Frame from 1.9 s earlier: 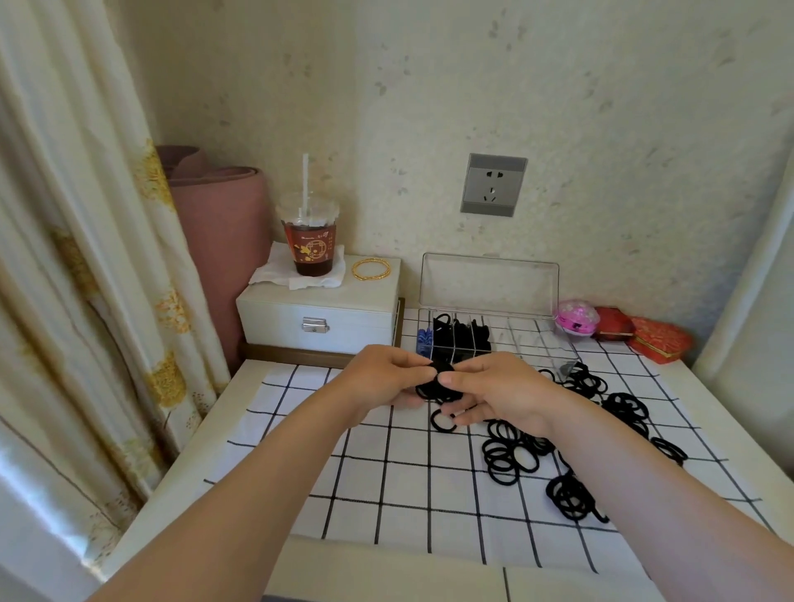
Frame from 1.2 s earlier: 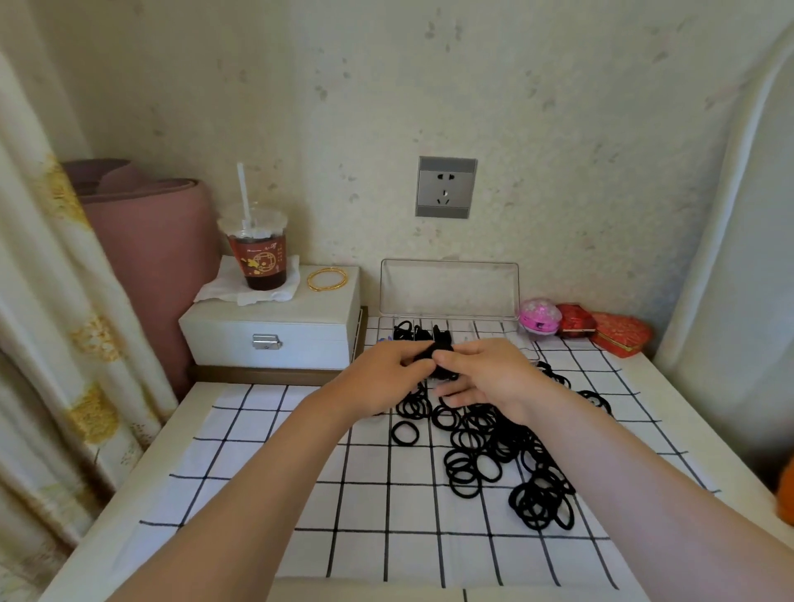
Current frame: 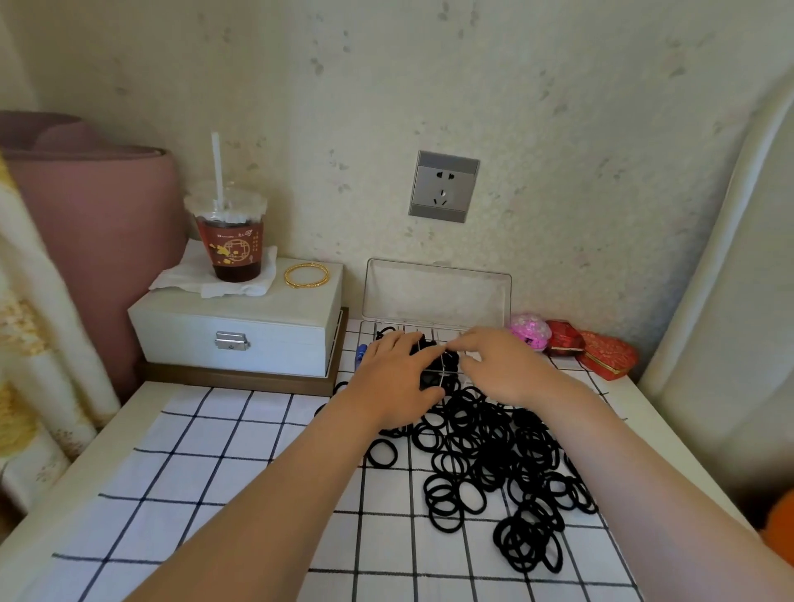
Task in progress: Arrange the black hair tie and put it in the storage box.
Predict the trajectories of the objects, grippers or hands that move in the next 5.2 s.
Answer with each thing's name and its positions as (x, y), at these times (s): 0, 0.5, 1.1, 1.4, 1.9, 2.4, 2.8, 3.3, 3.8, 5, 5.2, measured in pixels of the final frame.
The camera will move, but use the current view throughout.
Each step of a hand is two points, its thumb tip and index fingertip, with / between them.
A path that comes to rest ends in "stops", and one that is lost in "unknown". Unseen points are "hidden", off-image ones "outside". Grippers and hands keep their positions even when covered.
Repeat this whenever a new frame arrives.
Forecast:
bunch of black hair ties: hidden hidden hidden hidden hidden (412, 432) (424, 396) (420, 425) (425, 406) (398, 407) (406, 404)
left hand: (444, 384)/(443, 337) (436, 382)/(435, 332) (370, 417)/(377, 388) (365, 447)/(376, 427) (339, 420)/(370, 393) (341, 424)/(367, 409) (361, 418)/(356, 419) (356, 424)/(368, 420) (350, 405)/(357, 407) (402, 407)/(403, 415) (402, 411)/(411, 417)
right hand: (461, 354)/(443, 342) (454, 378)/(438, 380) (415, 416)/(389, 402) (408, 447)/(377, 423) (428, 425)/(372, 398) (418, 434)/(400, 421) (422, 393)/(406, 390) (433, 426)/(405, 414) (427, 404)/(414, 412) (396, 403)/(387, 401) (402, 400)/(393, 396)

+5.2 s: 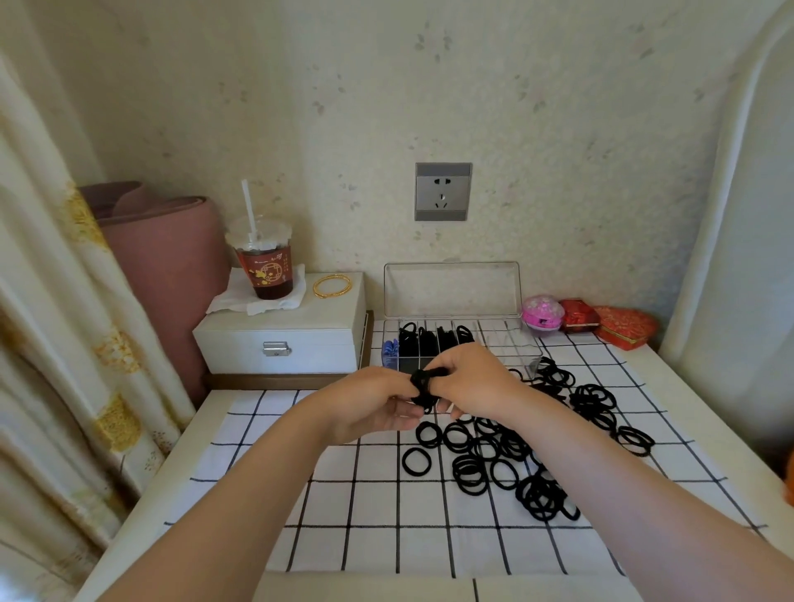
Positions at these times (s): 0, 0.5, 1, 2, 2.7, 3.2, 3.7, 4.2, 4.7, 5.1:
bunch of black hair ties: (427, 386) (410, 385) (409, 378) (451, 362) (487, 341) hidden hidden hidden (489, 355) (489, 355)
bunch of black hair ties: hidden hidden hidden hidden hidden hidden hidden hidden (509, 430) (502, 393)
left hand: (423, 391)/(432, 396) (408, 382)/(422, 380) (416, 366)/(421, 368) (445, 360)/(440, 350) (476, 356)/(467, 318) (486, 358)/(484, 324) (474, 357)/(471, 321) (497, 397)/(502, 387) (500, 441)/(506, 412) (498, 390)/(500, 373)
right hand: (423, 383)/(415, 380) (415, 377)/(414, 393) (416, 374)/(415, 366) (449, 360)/(443, 364) (488, 337)/(492, 343) (504, 337)/(484, 321) (489, 352)/(478, 338) (527, 397)/(510, 387) (518, 449)/(512, 430) (500, 401)/(497, 401)

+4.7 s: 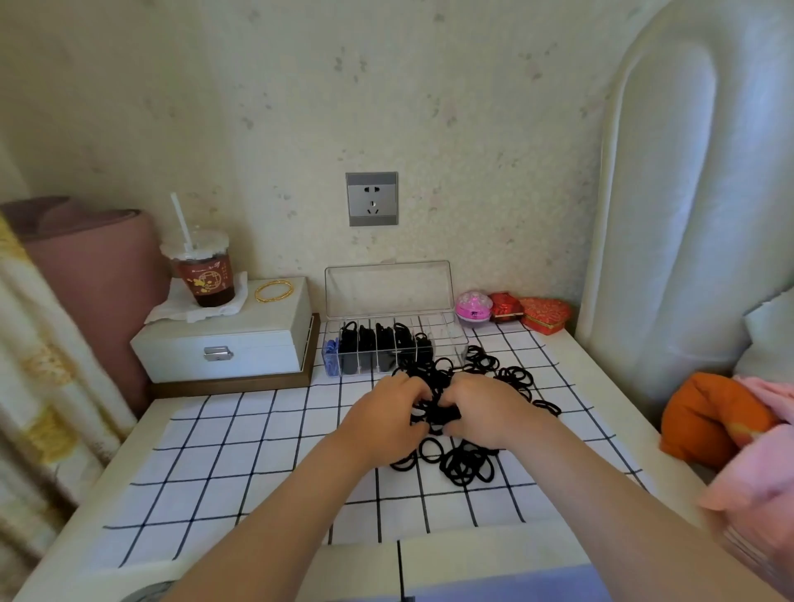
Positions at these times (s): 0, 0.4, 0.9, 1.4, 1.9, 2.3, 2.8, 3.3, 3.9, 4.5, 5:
bunch of black hair ties: (435, 411) (426, 378) (409, 375) (404, 399) (408, 421) (407, 422) (383, 374) (380, 375) (399, 361) (420, 323) hidden
left hand: (426, 421)/(432, 395) (421, 375)/(425, 360) (400, 392)/(403, 375) (358, 410)/(367, 396) (354, 425)/(359, 424) (349, 435)/(353, 432) (373, 381)/(368, 377) (376, 374)/(375, 363) (388, 352)/(391, 342) (415, 336)/(405, 303) (423, 342)/(415, 314)
right hand: (444, 427)/(440, 411) (425, 385)/(423, 385) (411, 372)/(408, 371) (407, 393)/(385, 388) (413, 410)/(390, 411) (410, 414)/(408, 419) (376, 377)/(373, 374) (381, 371)/(375, 368) (396, 360)/(397, 359) (420, 317)/(425, 325) (428, 310)/(416, 305)

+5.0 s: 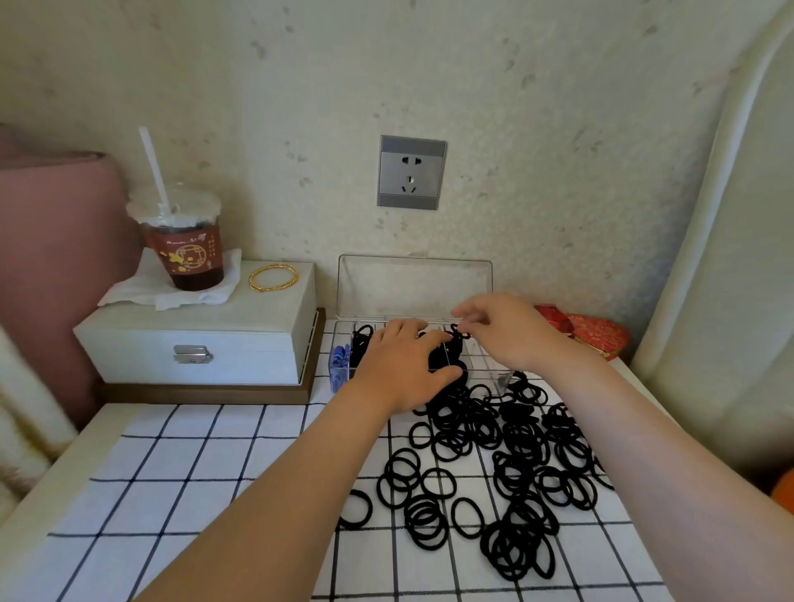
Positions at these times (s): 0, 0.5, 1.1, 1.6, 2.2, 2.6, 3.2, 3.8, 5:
loose pile of black hair ties: (499, 456) (499, 456) (499, 456) (499, 456) (498, 457) (439, 472) (419, 464) (390, 468) (377, 491)
left hand: (460, 363)/(448, 325) (451, 370)/(437, 319) (452, 367)/(454, 336) (464, 363)/(454, 318) (518, 466)/(509, 401) (448, 475)/(445, 420) (538, 597)/(509, 449) (469, 515)/(454, 410) (374, 448)/(388, 428)
right hand: (467, 323)/(450, 314) (456, 347)/(449, 364) (464, 316)/(453, 315) (478, 320)/(473, 316) (507, 421)/(510, 385) (452, 459)/(460, 420) (512, 470)/(534, 427) (482, 480)/(495, 424) (403, 429)/(395, 422)

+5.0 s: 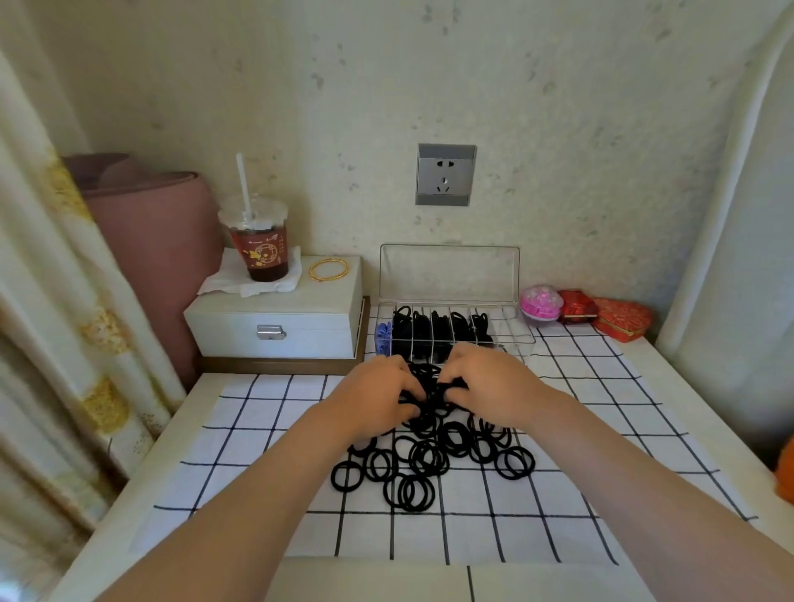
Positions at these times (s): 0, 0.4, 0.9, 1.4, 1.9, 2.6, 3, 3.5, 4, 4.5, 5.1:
bunch of black hair ties: (434, 395) (441, 357) (417, 377) (415, 375) (438, 378) (431, 376) (432, 370) (424, 376) (416, 386) (435, 375) (449, 357)
left hand: (419, 407)/(430, 393) (450, 369)/(444, 350) (416, 368)/(421, 368) (412, 367)/(419, 369) (431, 366)/(441, 374) (430, 373)/(437, 368) (437, 364)/(443, 361) (420, 378)/(430, 367) (414, 382)/(416, 369) (432, 348)/(444, 366) (455, 350)/(452, 340)
right hand: (443, 392)/(436, 387) (444, 364)/(444, 375) (448, 387)/(432, 391) (452, 403)/(449, 403) (428, 366)/(438, 370) (450, 366)/(448, 366) (431, 362)/(428, 361) (435, 356)/(439, 363) (444, 413)/(443, 420) (437, 363)/(440, 367) (454, 355)/(448, 352)

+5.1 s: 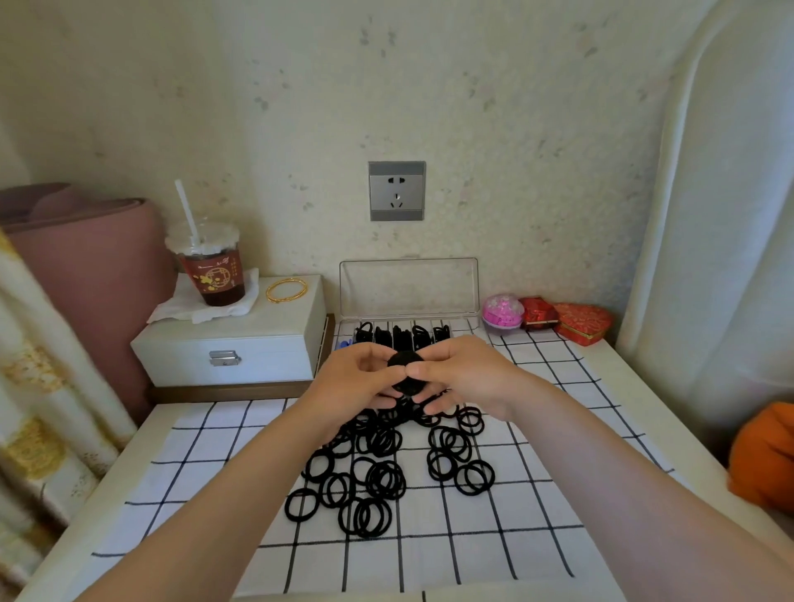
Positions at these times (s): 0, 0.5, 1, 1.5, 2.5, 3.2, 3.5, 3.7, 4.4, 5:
bunch of black hair ties: (407, 372) (472, 315) (462, 344) (463, 351) stops
bunch of black hair ties: hidden hidden hidden hidden (469, 424) (473, 429) (475, 466) (477, 470) (460, 437) (436, 410)
left hand: (408, 366)/(406, 356) (430, 326)/(436, 308) (452, 345)/(453, 314) (455, 352)/(451, 320) (453, 431)/(453, 417) (435, 419)/(452, 417) (440, 453)/(459, 440) (432, 450)/(451, 446) (423, 430)/(435, 420) (432, 396)/(448, 405)
right hand: (408, 371)/(404, 368) (472, 306)/(471, 314) (464, 338)/(471, 346) (463, 350)/(458, 353) (470, 414)/(469, 412) (476, 422)/(458, 421) (473, 461)/(456, 445) (477, 473)/(465, 454) (466, 437)/(451, 428) (435, 405)/(430, 402)

